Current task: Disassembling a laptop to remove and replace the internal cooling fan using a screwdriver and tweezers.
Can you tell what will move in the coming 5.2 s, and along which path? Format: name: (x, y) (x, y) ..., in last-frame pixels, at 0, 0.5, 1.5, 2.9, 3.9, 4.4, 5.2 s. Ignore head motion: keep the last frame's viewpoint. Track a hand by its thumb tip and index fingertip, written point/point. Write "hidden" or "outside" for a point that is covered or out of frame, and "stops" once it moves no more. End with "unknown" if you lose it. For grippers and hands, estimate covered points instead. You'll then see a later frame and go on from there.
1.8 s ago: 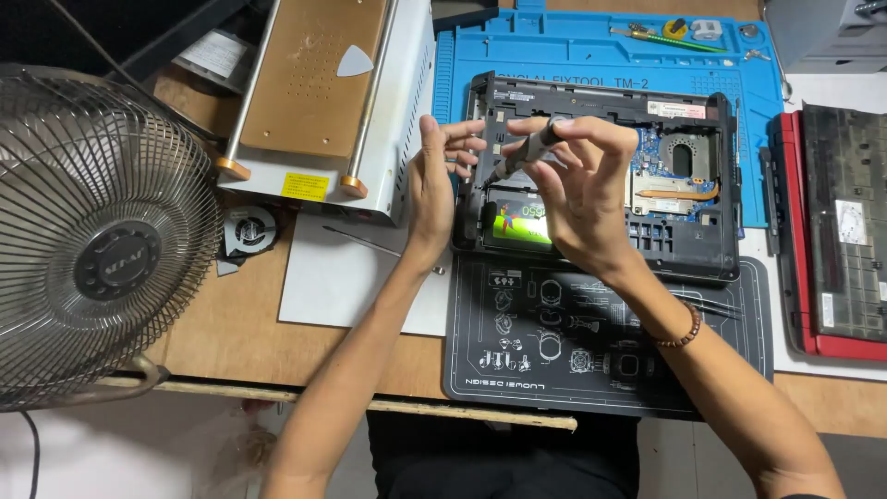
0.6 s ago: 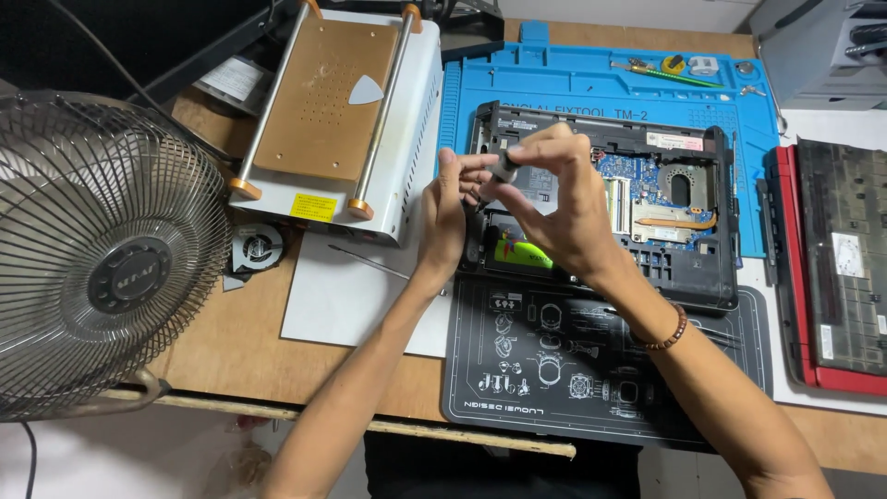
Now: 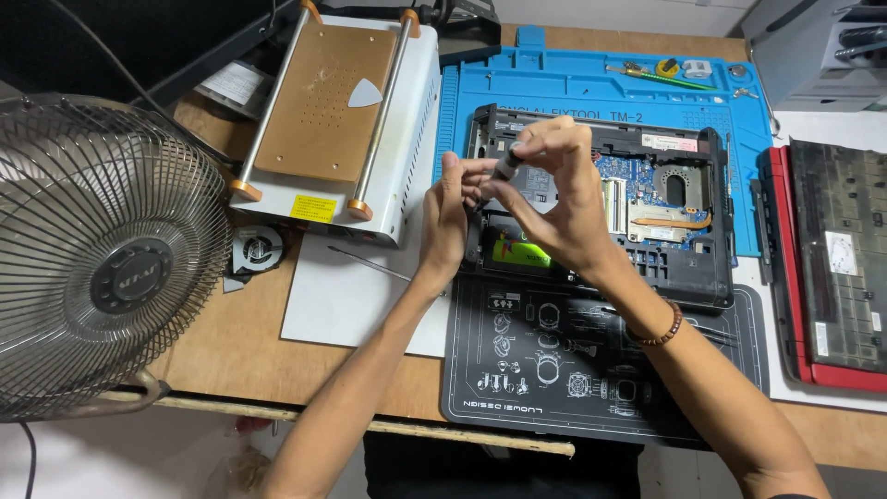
grey and black precision screwdriver: (504, 168) (506, 166) (509, 162) (556, 158) (575, 145) (573, 148) (555, 156)
left hand: (447, 155)/(503, 164) (450, 156)/(502, 164) (446, 161)/(501, 169) (550, 247)/(535, 230) (546, 229)/(541, 219) (547, 225)/(536, 220) (542, 226)/(528, 219)
right hand: (495, 179)/(525, 149) (493, 178)/(524, 145) (500, 173)/(528, 141) (546, 180)/(558, 151) (566, 159)/(573, 122) (563, 163)/(569, 128) (550, 175)/(544, 126)

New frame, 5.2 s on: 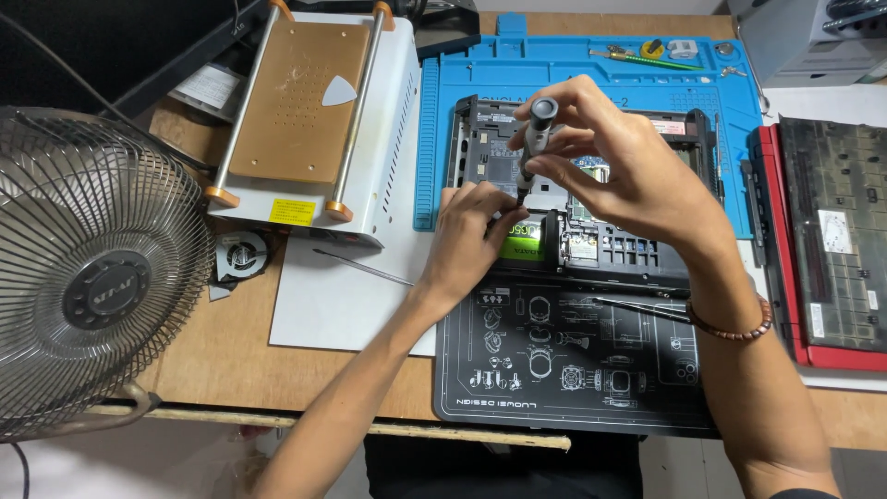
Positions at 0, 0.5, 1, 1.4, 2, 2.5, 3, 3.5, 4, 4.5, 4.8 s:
grey and black precision screwdriver: (534, 148) (562, 124) (572, 119) (573, 118) (573, 117) (640, 121) (839, 230) (825, 271) (832, 283) (827, 279) (822, 277)
left hand: (529, 219)/(515, 213) (526, 214)/(526, 193) (538, 245)/(528, 229) (536, 241)/(520, 230) (532, 237)/(524, 233) (508, 219)/(529, 225) (500, 239)/(546, 233) (525, 242)/(548, 236) (541, 246)/(544, 238) (542, 249)/(546, 238) (531, 244)/(548, 233)
right hand: (530, 169)/(521, 118) (555, 141)/(565, 96) (560, 136)/(576, 87) (563, 133)/(579, 85) (563, 136)/(576, 87) (629, 128)/(716, 61) (833, 233)/outside (817, 279)/outside (791, 275)/outside (798, 271)/outside (805, 274)/outside

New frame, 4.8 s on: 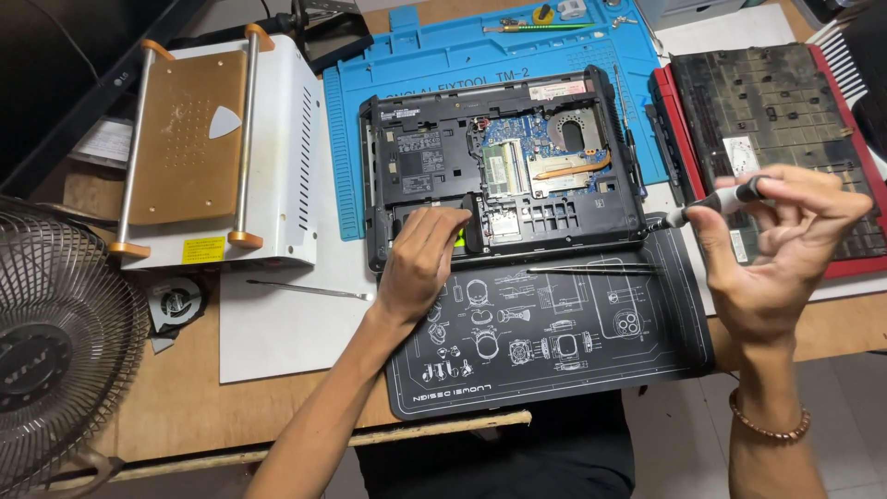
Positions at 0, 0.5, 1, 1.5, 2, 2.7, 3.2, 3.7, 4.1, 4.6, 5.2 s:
grey and black precision screwdriver: (710, 205) (713, 210) (705, 208) (711, 203) (706, 200) (701, 207) (700, 202) (705, 206) (710, 194) (620, 210) (571, 220)
left hand: (459, 229)/(468, 216) (454, 228)/(465, 215) (453, 228)/(465, 215) (448, 228)/(464, 214) (447, 229)/(464, 213) (455, 229)/(466, 213) (453, 228)/(466, 213) (451, 229)/(465, 214) (452, 231)/(467, 215) (459, 231)/(472, 217) (475, 237)/(489, 222)
right hand: (696, 206)/(779, 194) (687, 208)/(787, 198) (678, 214)/(774, 195) (703, 198)/(780, 185) (711, 202)/(768, 191) (700, 202)/(764, 192) (702, 207)/(763, 190) (704, 202)/(767, 198) (698, 197)/(780, 186) (616, 221)/(674, 201) (574, 223)/(637, 223)

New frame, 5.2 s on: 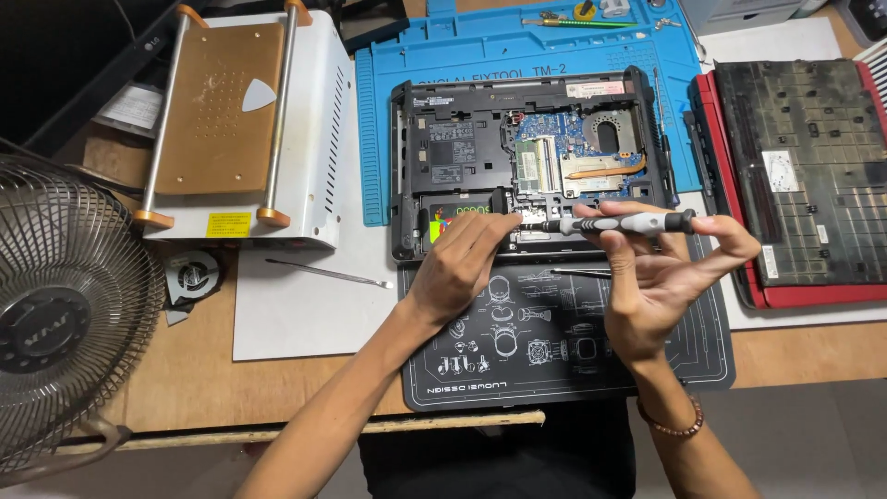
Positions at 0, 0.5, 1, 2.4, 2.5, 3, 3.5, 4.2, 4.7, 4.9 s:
grey and black precision screwdriver: (613, 223) (596, 213) (542, 177) (548, 173) (549, 173) (657, 54) (634, 57) (625, 54) stops
left hand: (501, 233)/(518, 218) (489, 227)/(512, 211) (474, 211)/(477, 193) (472, 211)/(476, 195) (472, 213)/(475, 195) (511, 228)/(484, 181) (510, 228)/(485, 182) (511, 228)/(491, 186) stops
right hand: (613, 226)/(686, 231) (588, 226)/(662, 217) (544, 187)/(601, 166) (533, 189)/(611, 150) (533, 189)/(608, 156) (663, 51)/(719, 15) (644, 55)/(677, 19) (625, 57)/(662, 20) (628, 54)/(666, 10) (618, 54)/(665, 22)

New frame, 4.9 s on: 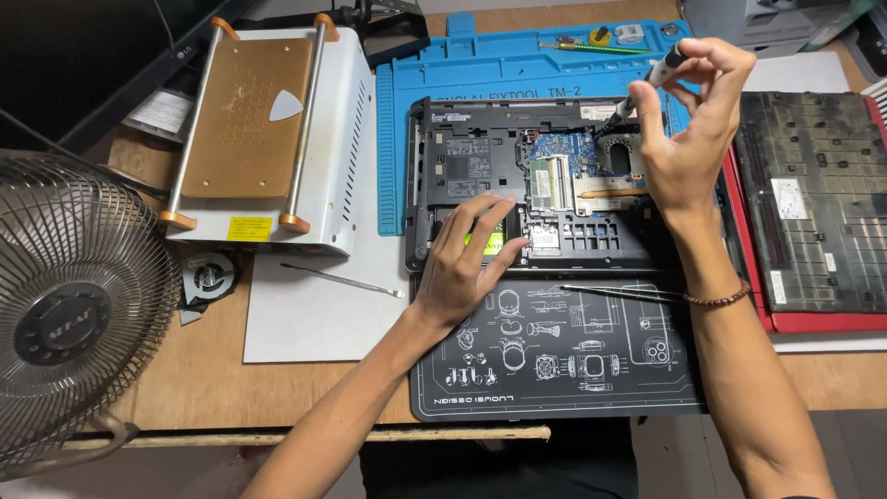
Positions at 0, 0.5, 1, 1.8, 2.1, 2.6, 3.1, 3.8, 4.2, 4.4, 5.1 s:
grey and black precision screwdriver: (646, 86) (648, 88) (647, 88) (440, 176) (287, 287) (224, 286) (220, 292) (220, 310) (286, 300) (351, 283) (540, 276)
small silver laptop cooling fan: (208, 277) (208, 277) (208, 277) (208, 277) (208, 277) (204, 281) (202, 291) (197, 307) (275, 294) (337, 277) (504, 297)
left hand: (526, 242)/(512, 203) (527, 242)/(515, 202) (528, 243)/(515, 205) (404, 260)/(393, 244) (250, 296)/(233, 288) (227, 310)/(201, 292) (213, 319)/(187, 306) (185, 344)/(155, 328) (277, 322)/(263, 291) (339, 298)/(328, 271) (496, 273)/(500, 251)
right hand: (639, 80)/(687, 52) (635, 82)/(691, 58) (642, 78)/(691, 56) (452, 196)/(415, 152) (305, 307)/(295, 278) (253, 298)/(221, 259) (233, 306)/(205, 256) (230, 333)/(200, 277) (302, 328)/(262, 264) (354, 310)/(322, 245) (524, 291)/(512, 263)

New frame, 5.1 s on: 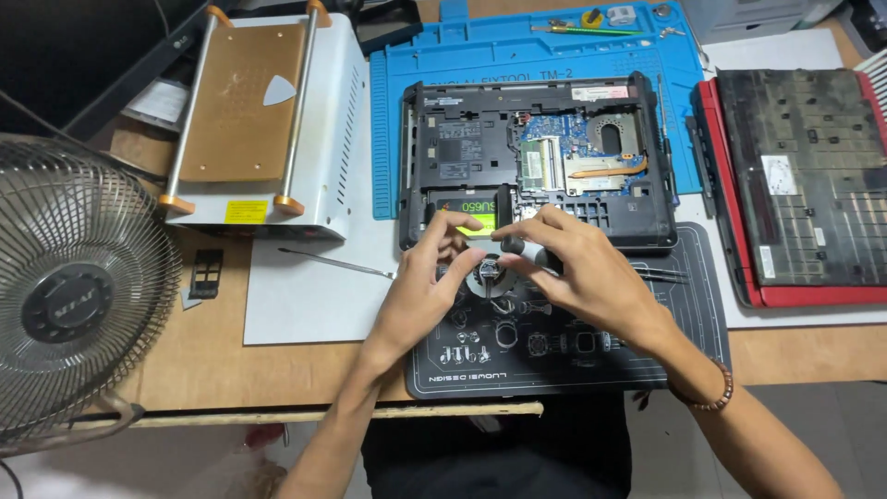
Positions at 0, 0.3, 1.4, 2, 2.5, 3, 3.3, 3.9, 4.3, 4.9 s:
grey and black precision screwdriver: (524, 249) (570, 239) (749, 167) (667, 146) (656, 146) (663, 146) (663, 149) (660, 150) (676, 147) (683, 145)
small silver laptop cooling fan: (489, 270) (524, 264) (621, 128) stops
left hand: (480, 246)/(484, 226) (524, 247)/(522, 211) (613, 162)/(606, 127) (612, 157)/(613, 114) (616, 155)/(622, 116) (605, 144)/(619, 111) (601, 143)/(607, 117) (604, 147)/(610, 127) (616, 150)/(615, 127) (585, 124)/(604, 126)
right hand: (508, 264)/(497, 238) (539, 261)/(530, 247) (697, 164)/(695, 146) (650, 148)/(649, 135) (644, 150)/(645, 136) (640, 149)/(650, 137) (640, 150)/(652, 141) (635, 151)/(644, 136) (637, 146)/(652, 133) (642, 140)/(654, 133)

